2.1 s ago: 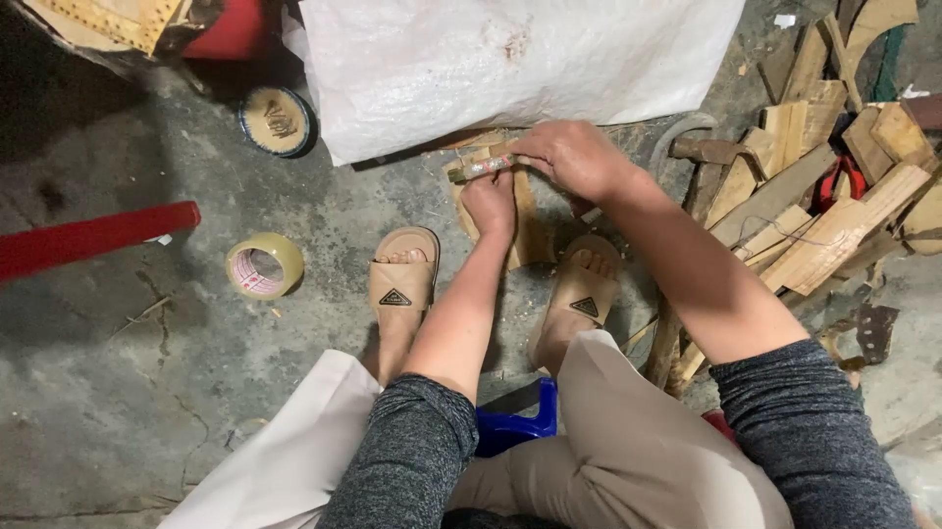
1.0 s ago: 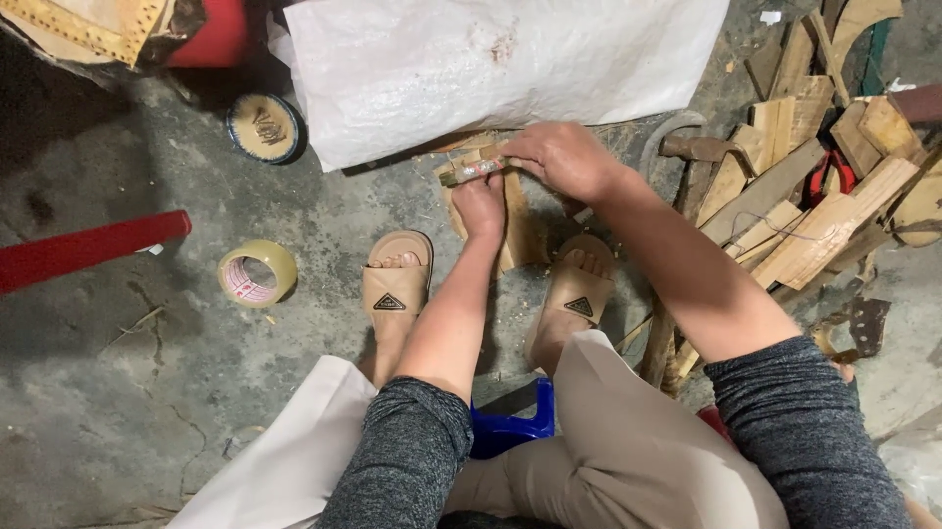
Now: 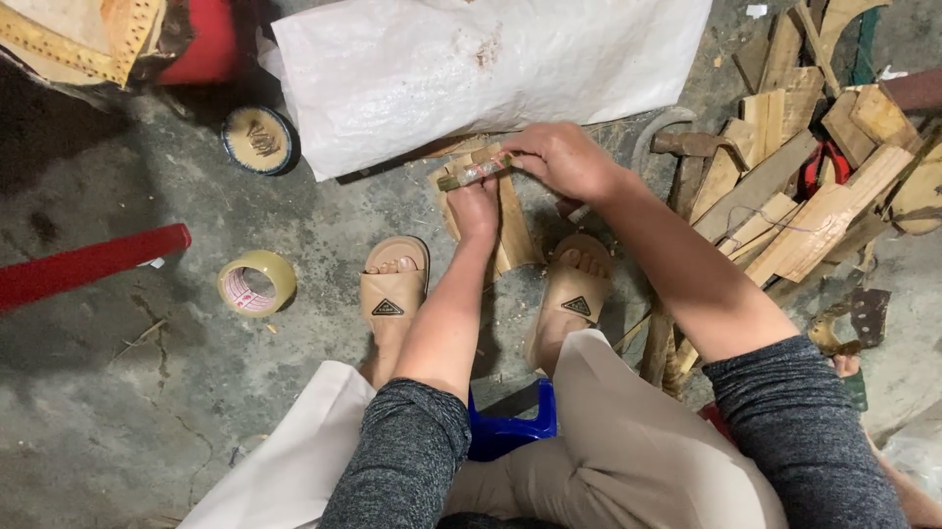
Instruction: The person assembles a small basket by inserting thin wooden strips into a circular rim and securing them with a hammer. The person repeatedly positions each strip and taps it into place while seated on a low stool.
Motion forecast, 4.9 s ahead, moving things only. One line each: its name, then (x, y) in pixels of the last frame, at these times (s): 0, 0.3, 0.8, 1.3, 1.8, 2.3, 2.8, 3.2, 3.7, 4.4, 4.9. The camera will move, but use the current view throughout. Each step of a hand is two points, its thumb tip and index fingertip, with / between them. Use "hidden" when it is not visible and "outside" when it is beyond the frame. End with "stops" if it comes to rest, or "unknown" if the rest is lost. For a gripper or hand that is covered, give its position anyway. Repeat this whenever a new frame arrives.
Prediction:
claw hammer with wooden handle: (681, 198) (681, 198) (681, 198) (681, 198) (694, 192) (619, 206) (508, 226) (503, 216) (503, 212) stops
right hand: (511, 161)/(500, 150) (558, 160)/(559, 139) (639, 246)/(656, 238) (652, 265)/(692, 230) (677, 238)/(707, 236) (614, 259)/(630, 259) (550, 260)/(560, 221) (546, 247)/(555, 209) (545, 245)/(554, 208) (532, 246)/(546, 207) (530, 245)/(544, 208)

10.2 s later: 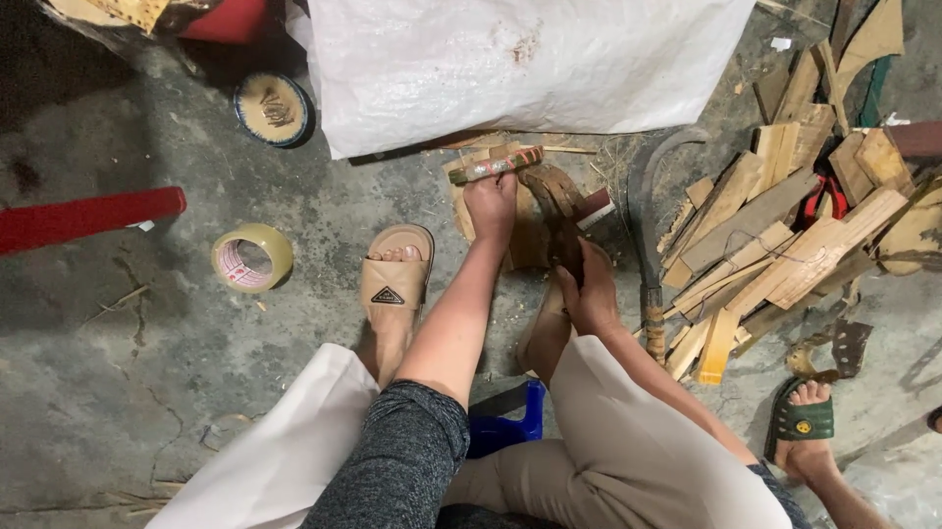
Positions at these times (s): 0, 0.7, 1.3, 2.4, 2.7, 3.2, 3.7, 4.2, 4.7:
claw hammer with wooden handle: (562, 223) (608, 239) (661, 336) (679, 365) (652, 350) (630, 321) stops
narrow pale wooden strip: (461, 209) (461, 209) (461, 209) (461, 209) (461, 209) (461, 209) (479, 226) stops
left hand: (509, 173)/(507, 189) (488, 198)/(485, 191) (487, 241)/(487, 233) (452, 227)/(454, 220) (457, 226)/(462, 222) (464, 211)/(468, 208) (471, 211)/(474, 207) (472, 207)/(474, 202) (471, 205)/(472, 199)
right hand: (562, 264)/(584, 232) (591, 271)/(618, 244) (639, 313)/(673, 286) (630, 361)/(646, 354) (636, 353)/(654, 355) (562, 235)/(576, 218) (516, 194)/(541, 181) (518, 194)/(535, 185) (514, 198)/(521, 187)

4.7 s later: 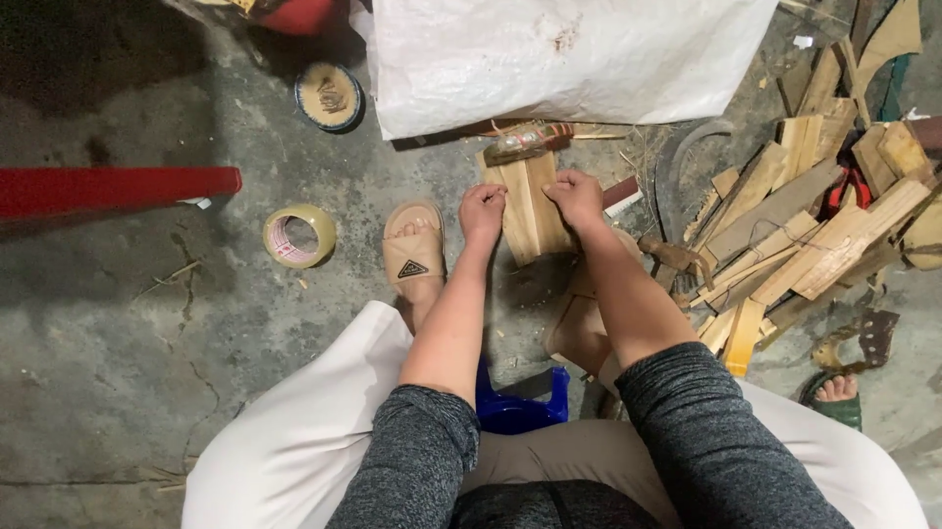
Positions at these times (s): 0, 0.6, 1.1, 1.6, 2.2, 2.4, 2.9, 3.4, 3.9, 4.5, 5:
circular bamboo rim with red markings: (528, 144) (526, 140) (529, 154) (530, 186) (508, 52) (492, 14) (494, 12) (491, 18) (480, 13) (478, 19) (490, 25)
narrow pale wooden strip: (509, 213) (511, 217) (508, 222) (504, 229) (461, 144) (440, 113) (456, 101) (449, 94) (451, 107) stops
pale wooden strip: (525, 207) (526, 211) (523, 215) (519, 217) (484, 127) (468, 99) (483, 91) (472, 90) (475, 99) (482, 112) (482, 112)
darker brown wooden strip: (548, 203) (546, 207) (544, 209) (544, 214) (518, 123) (504, 93) (515, 83) (503, 86) (513, 79) stops
left hand: (501, 194)/(502, 189) (501, 196)/(504, 191) (498, 202)/(501, 197) (497, 200)/(501, 194) (459, 93)/(462, 89) (438, 65)/(443, 57) (453, 61)/(456, 56) (446, 71)/(452, 68) (446, 85)/(451, 82) (449, 84)/(454, 85) (455, 88)/(461, 88)
right hand: (543, 188)/(550, 178) (529, 196)/(535, 186) (530, 203)/(535, 188) (535, 208)/(545, 191) (503, 110)/(519, 89) (481, 77)/(496, 61) (502, 65)/(517, 54) (497, 74)/(507, 64) (503, 62)/(527, 47) (514, 67)/(537, 45) (514, 71)/(545, 45)

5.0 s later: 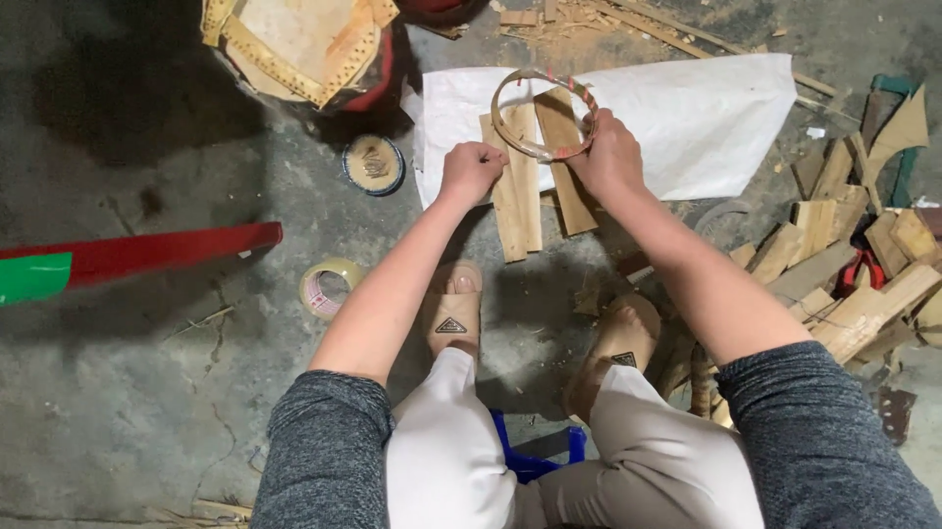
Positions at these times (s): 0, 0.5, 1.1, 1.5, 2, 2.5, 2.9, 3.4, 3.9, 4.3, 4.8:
circular bamboo rim with red markings: (545, 116) (551, 126) (529, 117) (513, 115) (520, 113) (516, 113) (521, 112) (526, 112) (525, 111) (536, 107) (535, 109)
left hand: (502, 162)/(507, 161) (503, 161)/(508, 159) (498, 158)/(509, 167) (498, 159)/(507, 166) (487, 154)/(499, 159) (491, 150)/(497, 158) (505, 143)/(508, 134) (509, 112)/(514, 115) (499, 108)/(506, 111) (499, 113)/(510, 115) (496, 119)/(506, 121)
right hand: (560, 152)/(590, 130) (571, 146)/(586, 139) (543, 99)/(563, 130) (506, 104)/(544, 112) (531, 98)/(561, 121) (519, 98)/(543, 111) (527, 96)/(555, 101) (522, 88)/(557, 92) (522, 86)/(557, 102) (606, 45)/(592, 71) (564, 182)/(596, 195)

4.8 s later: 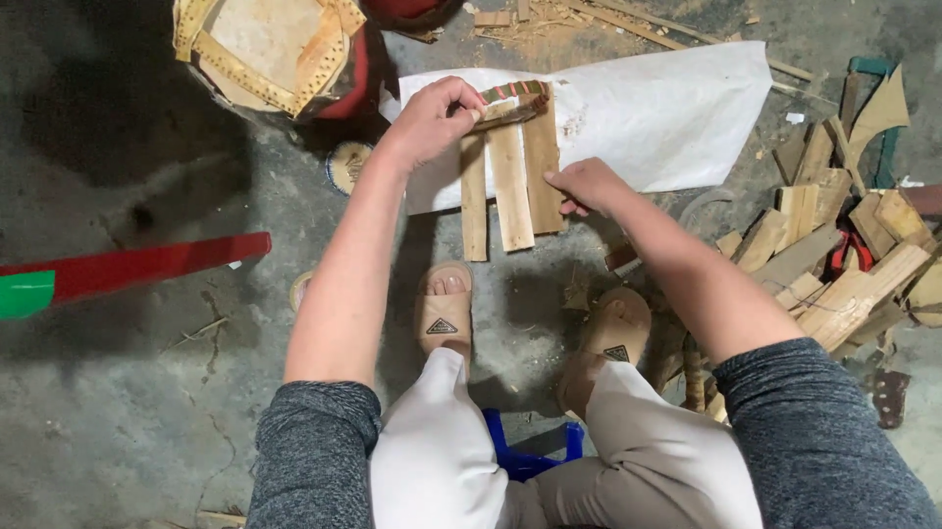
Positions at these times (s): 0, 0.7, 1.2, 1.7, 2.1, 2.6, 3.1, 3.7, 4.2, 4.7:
narrow pale wooden strip: (473, 193) (473, 193) (473, 193) (473, 193) (473, 193) (468, 172) (477, 189) (481, 184) (489, 195) (489, 195)
left hand: (469, 116)/(479, 117) (483, 120)/(483, 126) (489, 125)/(486, 130) (486, 123)/(486, 128) (483, 123)/(485, 127) stops
right hand: (544, 176)/(575, 187) (543, 186)/(575, 190) (540, 174)/(566, 189) (538, 187)/(570, 194) (539, 183)/(562, 200) (465, 244)/(459, 213) (473, 216)/(468, 205) (481, 218)/(474, 205) (502, 244)/(509, 222) (680, 310)/(708, 319)

